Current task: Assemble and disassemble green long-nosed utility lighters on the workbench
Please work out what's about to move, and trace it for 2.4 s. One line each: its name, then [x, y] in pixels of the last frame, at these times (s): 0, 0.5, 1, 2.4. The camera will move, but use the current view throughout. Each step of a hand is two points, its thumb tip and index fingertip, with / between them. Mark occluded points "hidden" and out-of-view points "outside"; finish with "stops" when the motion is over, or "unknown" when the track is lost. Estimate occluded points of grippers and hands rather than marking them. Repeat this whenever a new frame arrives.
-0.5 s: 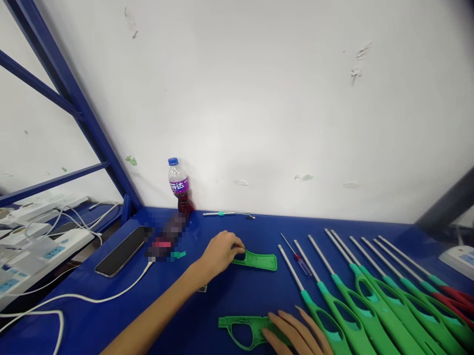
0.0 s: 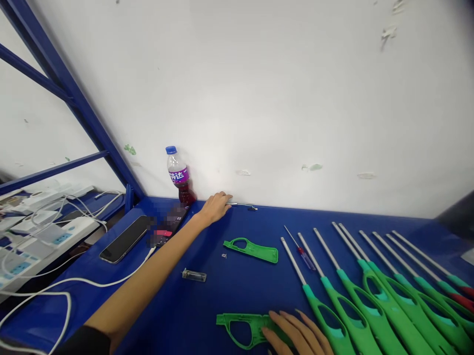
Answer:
open green lighter shell half: hidden [260, 324] [261, 329] [264, 342]
metal nozzle tube with teal collar and wire: [229, 204] [228, 202] [210, 318] [217, 330]
left hand: [232, 207]/[231, 199] [231, 210]/[230, 202] [196, 318]/[212, 309] [202, 329]/[214, 326]

